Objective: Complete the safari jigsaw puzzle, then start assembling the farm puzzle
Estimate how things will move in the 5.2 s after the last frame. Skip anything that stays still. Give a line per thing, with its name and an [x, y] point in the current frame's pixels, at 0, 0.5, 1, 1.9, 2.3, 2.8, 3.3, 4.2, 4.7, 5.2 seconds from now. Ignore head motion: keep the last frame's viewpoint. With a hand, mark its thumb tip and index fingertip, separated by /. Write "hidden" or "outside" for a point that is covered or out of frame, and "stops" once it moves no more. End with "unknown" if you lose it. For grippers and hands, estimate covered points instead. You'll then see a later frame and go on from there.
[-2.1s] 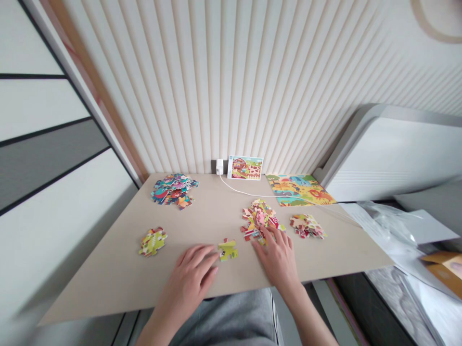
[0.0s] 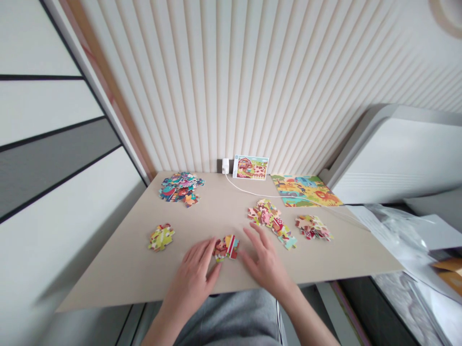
stack of puzzle pieces with red barn: [227, 247] [227, 247] [223, 248] [225, 242] stops
pink puzzle piece: hidden hidden hidden hidden hidden hidden hidden [293, 221] [244, 243] [245, 244]
left hand: [218, 263]/[218, 240] [216, 261]/[222, 246] [213, 260]/[215, 258] [219, 264]/[224, 242] [216, 260]/[221, 251] [212, 259]/[220, 254] [212, 259]/[220, 253] [223, 252]/[226, 234] [207, 255]/[214, 238] [221, 253]/[227, 238]
right hand: [250, 247]/[250, 227] [278, 234]/[282, 224] [278, 235]/[282, 225] [249, 235]/[249, 223] [257, 235]/[257, 230] [256, 236]/[257, 224] [293, 232]/[295, 225] [293, 227]/[295, 217] [254, 247]/[247, 235] [252, 250]/[248, 234]

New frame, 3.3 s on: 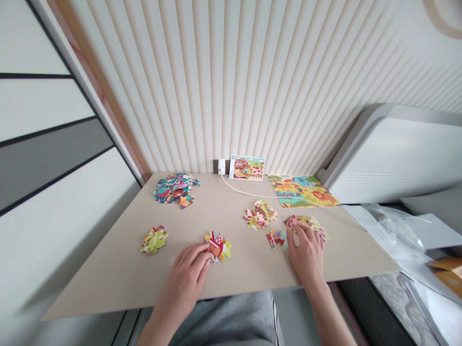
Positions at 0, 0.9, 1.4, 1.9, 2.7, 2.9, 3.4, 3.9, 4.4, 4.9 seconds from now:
stack of puzzle pieces with red barn: [218, 246] [219, 246] [213, 244] [216, 246] [209, 244] stops
pink puzzle piece: hidden [290, 222] [240, 245] [240, 246] [240, 256] [241, 259] [309, 231] hidden hidden hidden
mint blue puzzle piece: [283, 238] [283, 238] [283, 238] [283, 238] [283, 238] [283, 238] [283, 238] [286, 240] [284, 236] [292, 231]
left hand: [206, 262]/[215, 255] [218, 255]/[221, 235] [202, 258]/[208, 240] [216, 255]/[222, 240] [211, 250]/[210, 234] [210, 249]/[208, 233] [210, 249]/[208, 235] stops
right hand: [289, 233]/[291, 225] [289, 227]/[292, 217] [249, 248]/[243, 237] [248, 251]/[243, 236] [249, 262]/[236, 248] [249, 269]/[237, 254] [307, 231]/[307, 223] [282, 245]/[284, 232] [287, 244]/[288, 235] [288, 234]/[289, 224]

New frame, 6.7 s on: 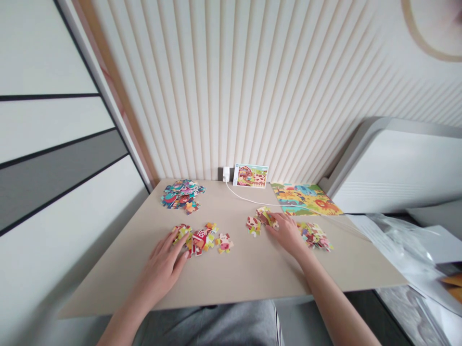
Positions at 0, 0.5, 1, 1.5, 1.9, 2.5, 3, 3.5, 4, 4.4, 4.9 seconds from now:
stack of puzzle pieces with red barn: [202, 239] [203, 233] [202, 230] [202, 230] [202, 230] [202, 230] [202, 230] [202, 230] [202, 230] [202, 230] [203, 233]
yellow-green puzzle piece with red tip: hidden hidden hidden [252, 229] [238, 232] [235, 248] [277, 235] hidden hidden hidden [276, 239]
orange and teal puzzle piece: hidden [269, 218] [269, 218] [269, 218] [269, 218] [269, 218] [269, 218] [268, 224] [252, 230] [238, 236] [217, 244]
green and cream puzzle piece: hidden hidden hidden hidden hidden hidden hidden hidden [268, 220] [264, 216] [240, 233]
left hand: [185, 253]/[189, 233] [227, 263]/[234, 247] [217, 256]/[224, 249] [219, 257]/[225, 250] [219, 259]/[226, 248] [223, 266]/[234, 253] [222, 263]/[229, 254] [221, 263]/[228, 245] [221, 263]/[229, 248] [221, 262]/[228, 247] [221, 260]/[224, 236]
right hand: [270, 225]/[269, 215] [293, 236]/[294, 229] [255, 229]/[251, 220] [286, 237]/[287, 225] [242, 257]/[238, 241] [234, 259]/[228, 241] [276, 232]/[276, 221] [262, 226]/[262, 220] [270, 228]/[270, 215] [271, 226]/[272, 212] [250, 243]/[247, 224]

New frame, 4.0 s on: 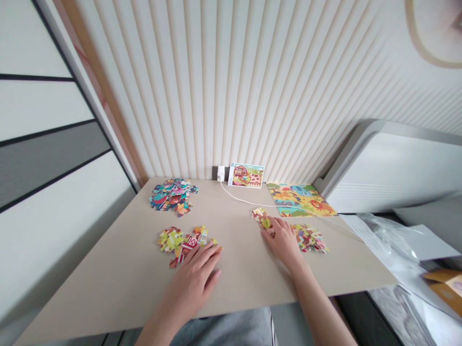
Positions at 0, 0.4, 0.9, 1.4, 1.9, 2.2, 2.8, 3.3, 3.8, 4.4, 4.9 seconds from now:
stack of puzzle pieces with red barn: [191, 244] [191, 244] [196, 244] [201, 246] [197, 245] [199, 245] [201, 245] [200, 244] [200, 244] [195, 246] [178, 244]
orange and teal puzzle piece: [248, 233] [233, 240] [211, 250] hidden hidden hidden [215, 259] [215, 259] [215, 259] [215, 259] hidden
green and cream puzzle piece: [264, 222] [261, 218] [236, 237] [212, 259] [213, 259] [213, 256] [207, 250] [209, 250] [209, 250] hidden hidden
green and brown puzzle piece: hidden hidden [260, 215] [259, 213] [261, 215] [262, 215] [280, 209] hidden hidden hidden hidden
pink and brown spotted puzzle piece: hidden hidden hidden hidden hidden hidden [260, 217] [260, 217] [279, 213] hidden hidden
cream and brown cow puzzle piece: hidden hidden hidden hidden hidden hidden hidden hidden [258, 217] [252, 220] [215, 230]
left hand: [215, 270]/[224, 254] [215, 269]/[223, 253] [215, 267]/[218, 241] [214, 266]/[215, 248] [212, 268]/[216, 250] [211, 263]/[214, 242] [204, 257]/[206, 237] [205, 257]/[206, 240] [205, 257]/[207, 239] [208, 273]/[211, 250] [175, 250]/[169, 231]
right hand: [266, 231]/[266, 217] [268, 229]/[269, 214] [246, 248]/[243, 227] [260, 219]/[260, 213] [267, 222]/[266, 211] [268, 223]/[266, 210] [277, 216]/[281, 204] [269, 228]/[269, 215] [273, 213]/[278, 206] [251, 222]/[252, 214] [180, 261]/[185, 233]

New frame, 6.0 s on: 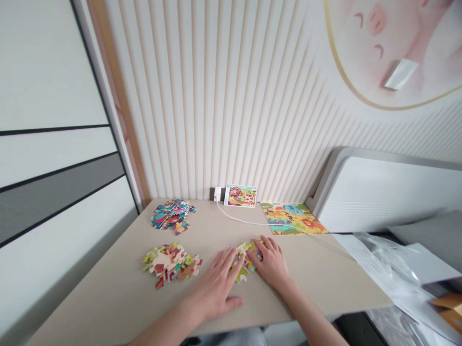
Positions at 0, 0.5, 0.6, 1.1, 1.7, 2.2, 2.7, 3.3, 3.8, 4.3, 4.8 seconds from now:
sky blue puzzle piece with red edge: hidden hidden hidden [258, 240] [259, 239] [275, 235] [269, 224] [272, 229] [258, 240] [262, 236] [257, 230]
left hand: [240, 301]/[245, 258] [235, 268]/[243, 247] [233, 264]/[239, 248] [226, 257]/[240, 246] [232, 263]/[240, 252] [235, 269]/[241, 258] [235, 266]/[242, 256] [234, 268]/[241, 257] [234, 275]/[240, 260] [236, 279]/[245, 259] [236, 279]/[246, 258]
right hand: [251, 253]/[252, 241] [247, 242]/[240, 241] [249, 241]/[245, 243] [255, 243]/[252, 236] [264, 238]/[261, 236] [273, 228]/[273, 231] [273, 223]/[273, 221] [275, 224]/[276, 235] [259, 243]/[256, 237] [267, 231]/[267, 235] [258, 233]/[254, 232]

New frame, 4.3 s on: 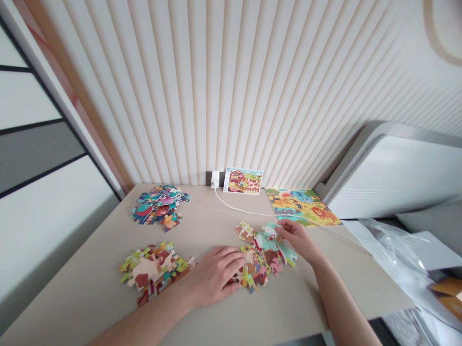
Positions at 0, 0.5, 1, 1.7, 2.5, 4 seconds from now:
sky blue puzzle piece with red edge: [269, 232] [262, 222] hidden hidden hidden hidden
cream and tan puzzle piece: [245, 232] [245, 232] [245, 235] [268, 235] [270, 234] [278, 232]
right hand: [276, 227]/[276, 229] [264, 226]/[259, 224] [252, 232]/[252, 223] [272, 232]/[269, 224] [276, 227]/[276, 229] [286, 221]/[286, 224]

